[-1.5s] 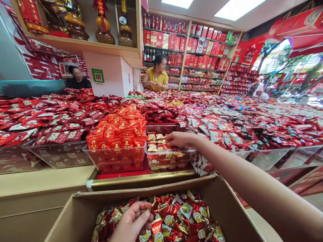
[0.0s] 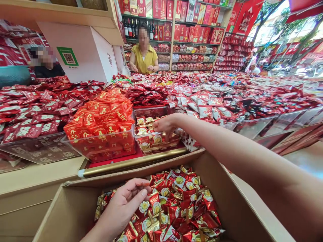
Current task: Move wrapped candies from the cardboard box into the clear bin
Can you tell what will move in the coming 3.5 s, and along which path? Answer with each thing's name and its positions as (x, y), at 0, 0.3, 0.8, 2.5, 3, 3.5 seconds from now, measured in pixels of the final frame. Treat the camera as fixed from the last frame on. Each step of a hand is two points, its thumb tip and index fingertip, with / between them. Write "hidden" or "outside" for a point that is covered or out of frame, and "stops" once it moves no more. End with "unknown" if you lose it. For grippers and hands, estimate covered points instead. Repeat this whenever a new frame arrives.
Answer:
left hand: (147, 189)/(149, 184) (142, 160)/(144, 155) (153, 130)/(156, 131) (152, 122)/(153, 125) unknown
right hand: (158, 135)/(155, 135) (156, 133)/(154, 134) (159, 135)/(154, 135) (155, 125)/(156, 127) (177, 217)/(172, 215) (175, 204)/(171, 204)

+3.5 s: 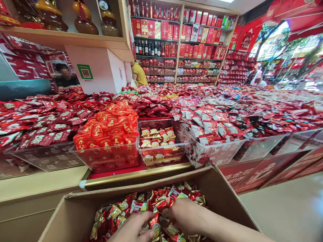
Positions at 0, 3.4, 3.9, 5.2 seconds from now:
left hand: (153, 231)/(157, 215) (151, 199)/(158, 191) (166, 140)/(166, 140) (166, 146)/(161, 146)
right hand: (178, 227)/(174, 226) (170, 144)/(172, 144) (167, 144)/(169, 144) (172, 146)/(167, 149)

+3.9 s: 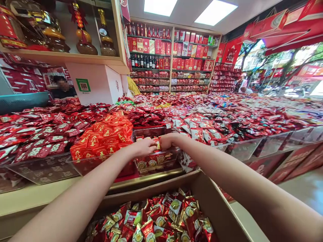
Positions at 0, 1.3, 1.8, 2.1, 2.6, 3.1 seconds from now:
left hand: (158, 148)/(159, 149) (159, 154)/(155, 154) (159, 150)/(153, 153) unknown
right hand: (160, 152)/(162, 152) (164, 154)/(160, 157) (161, 153)/(163, 152) (164, 152)/(164, 153) (165, 149)/(164, 149) (167, 224)/(163, 222)

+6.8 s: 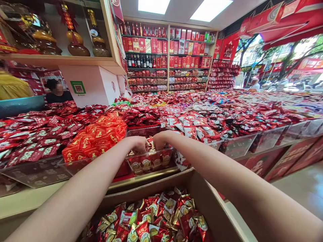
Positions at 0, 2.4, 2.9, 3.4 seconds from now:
left hand: (150, 154)/(147, 155) (153, 147)/(144, 156) unknown

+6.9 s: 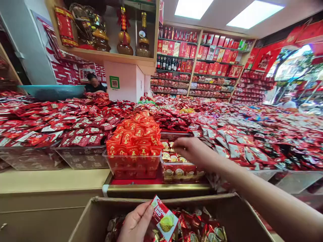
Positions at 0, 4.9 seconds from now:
right hand: (176, 151)/(173, 152) (180, 151)/(178, 146)

